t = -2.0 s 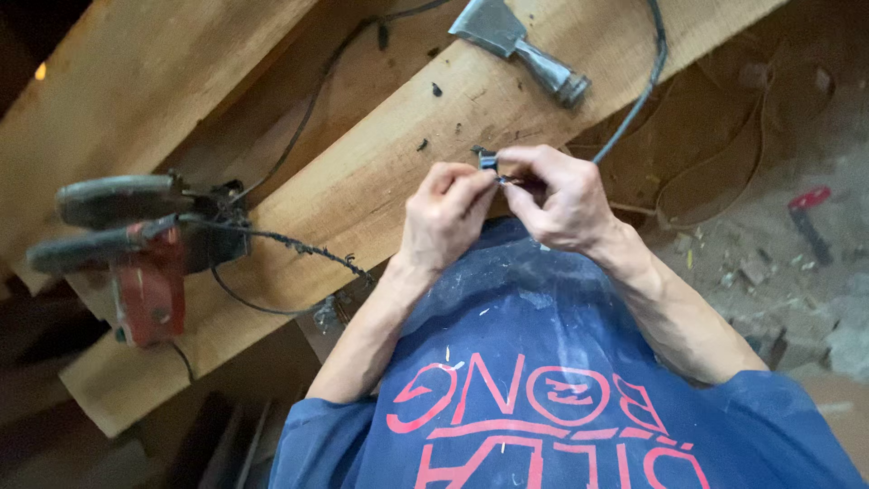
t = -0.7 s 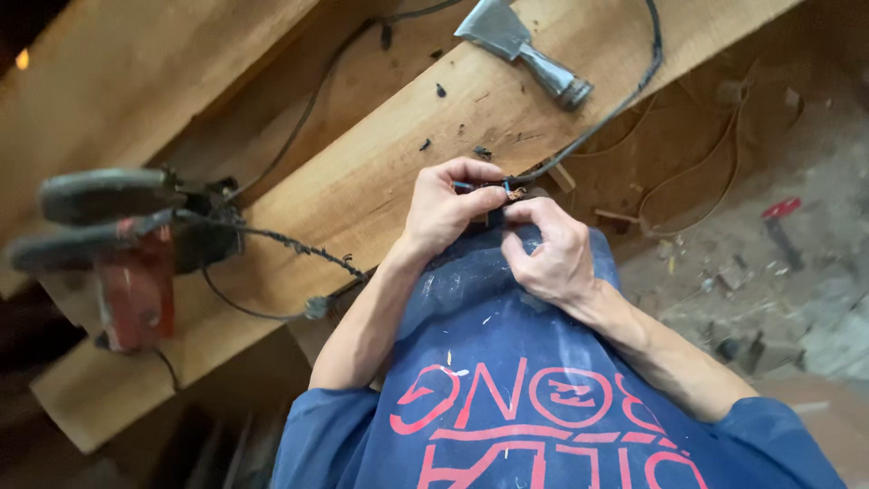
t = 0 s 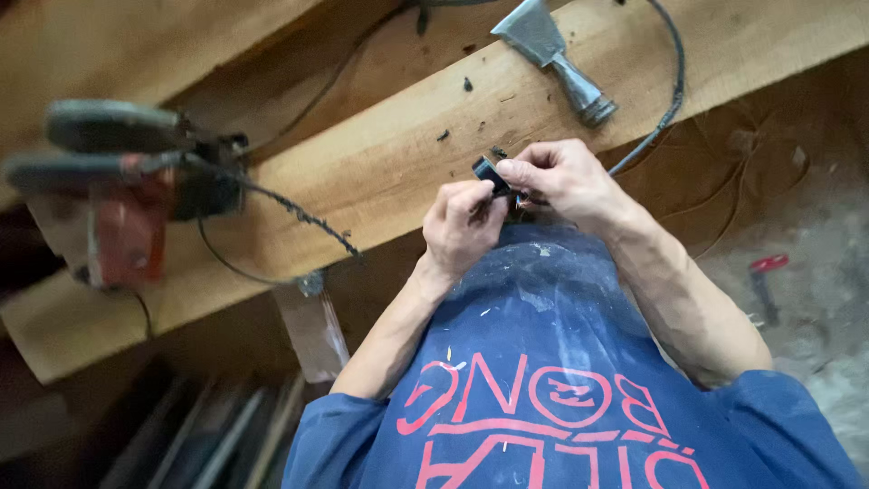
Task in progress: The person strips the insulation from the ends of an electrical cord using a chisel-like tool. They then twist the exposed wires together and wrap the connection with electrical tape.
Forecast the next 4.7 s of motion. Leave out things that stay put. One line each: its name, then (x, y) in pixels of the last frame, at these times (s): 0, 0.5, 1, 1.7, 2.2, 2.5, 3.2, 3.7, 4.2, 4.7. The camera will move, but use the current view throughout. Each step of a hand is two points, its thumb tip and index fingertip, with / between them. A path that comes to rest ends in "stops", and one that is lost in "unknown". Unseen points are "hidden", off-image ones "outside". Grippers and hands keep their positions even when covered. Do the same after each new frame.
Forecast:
roll of black electrical tape: (489, 175) (545, 127) (571, 163) (574, 156) (584, 143) (584, 136) (603, 156) (596, 170) (583, 145) (596, 163)
dark gray electrical cord: (517, 196) (570, 154) (603, 155) (599, 150) (613, 146) (607, 147) (620, 145) (609, 154) (605, 160) (607, 153)
left hand: (502, 194)/(487, 186) (549, 158)/(538, 151) (556, 147)/(566, 147) (589, 171)/(573, 123) (595, 148)/(588, 133) (595, 147)/(578, 109) (581, 165)/(593, 119) (607, 192)/(601, 163) (597, 170)/(581, 116) (598, 193)/(594, 171)
right hand: (506, 166)/(508, 183) (550, 135)/(538, 108) (584, 175)/(588, 131) (598, 166)/(593, 143) (613, 150)/(618, 140) (607, 153)/(614, 149) (608, 154)/(605, 143) (621, 153)/(619, 139) (612, 161)/(616, 149) (608, 153)/(609, 143)

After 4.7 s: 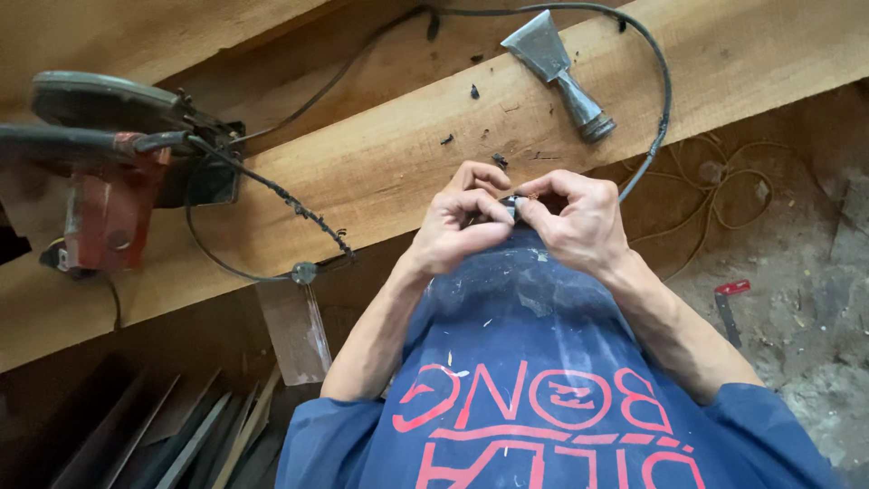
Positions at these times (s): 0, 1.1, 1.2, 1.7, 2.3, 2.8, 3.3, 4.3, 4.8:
roll of black electrical tape: (509, 209) (519, 180) (518, 182) (509, 159) (500, 160) (508, 162) (531, 179) (520, 143) (539, 190)
dark gray electrical cord: (523, 200) (533, 167) (534, 165) (524, 157) (520, 160) (527, 157) (524, 159) (536, 163) (542, 160)
left hand: (510, 238)/(507, 217) (530, 202)/(506, 135) (536, 204)/(497, 128) (532, 170)/(515, 139) (512, 182)/(493, 143) (498, 184)/(494, 128) (498, 162)/(517, 162) (534, 168)/(505, 117) (521, 201)/(531, 177)
right hand: (523, 200)/(526, 190) (535, 173)/(535, 168) (539, 166)/(540, 160) (528, 164)/(529, 156) (520, 162)/(518, 163) (523, 160)/(519, 154) (544, 157)/(532, 153) (543, 168)/(542, 158) (545, 152)/(540, 156)

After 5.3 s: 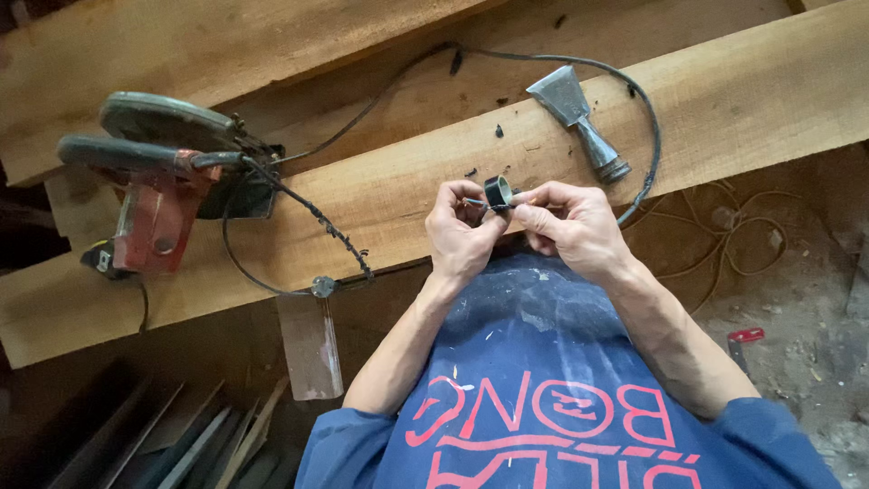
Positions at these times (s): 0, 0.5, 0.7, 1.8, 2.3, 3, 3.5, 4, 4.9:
roll of black electrical tape: (498, 193) (503, 214) hidden hidden (517, 196) (525, 257) (524, 261) (528, 267) hidden
dark gray electrical cord: (506, 208) (521, 222) (513, 213) (527, 220) (490, 212) (514, 226) (524, 237) (528, 243) (534, 198)
left hand: (503, 209)/(481, 195) (512, 223)/(502, 215) (498, 209)/(487, 208) (516, 222)/(513, 218) (491, 201)/(491, 205) (511, 228)/(504, 219) (512, 233)/(506, 213) (518, 246)/(517, 231) (525, 196)/(518, 188)
right hand: (521, 211)/(514, 207) (505, 192)/(496, 195) (499, 192)/(496, 179) (524, 197)/(510, 220) (499, 213)/(517, 172) (532, 256)/(534, 229) (531, 262)/(539, 246) (548, 252)/(547, 246) (513, 216)/(517, 216)

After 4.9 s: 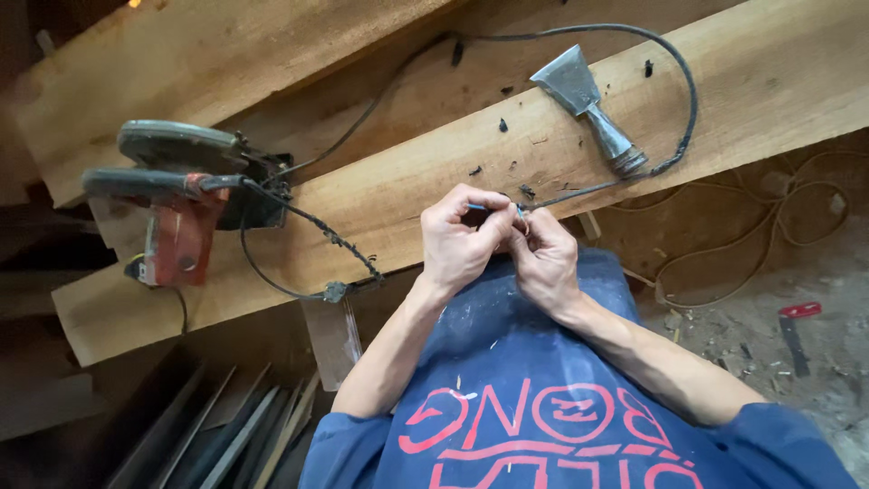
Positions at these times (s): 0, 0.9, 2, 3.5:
roll of black electrical tape: hidden (503, 200) (508, 250) (558, 192)
dark gray electrical cord: (521, 208) (500, 217) (528, 223) (566, 214)
left hand: (509, 209)/(502, 201) (486, 224)/(478, 220) (513, 212)/(520, 201) (563, 218)/(550, 198)
right hand: (503, 226)/(508, 225) (482, 190)/(494, 170) (509, 268)/(510, 255) (578, 221)/(586, 225)

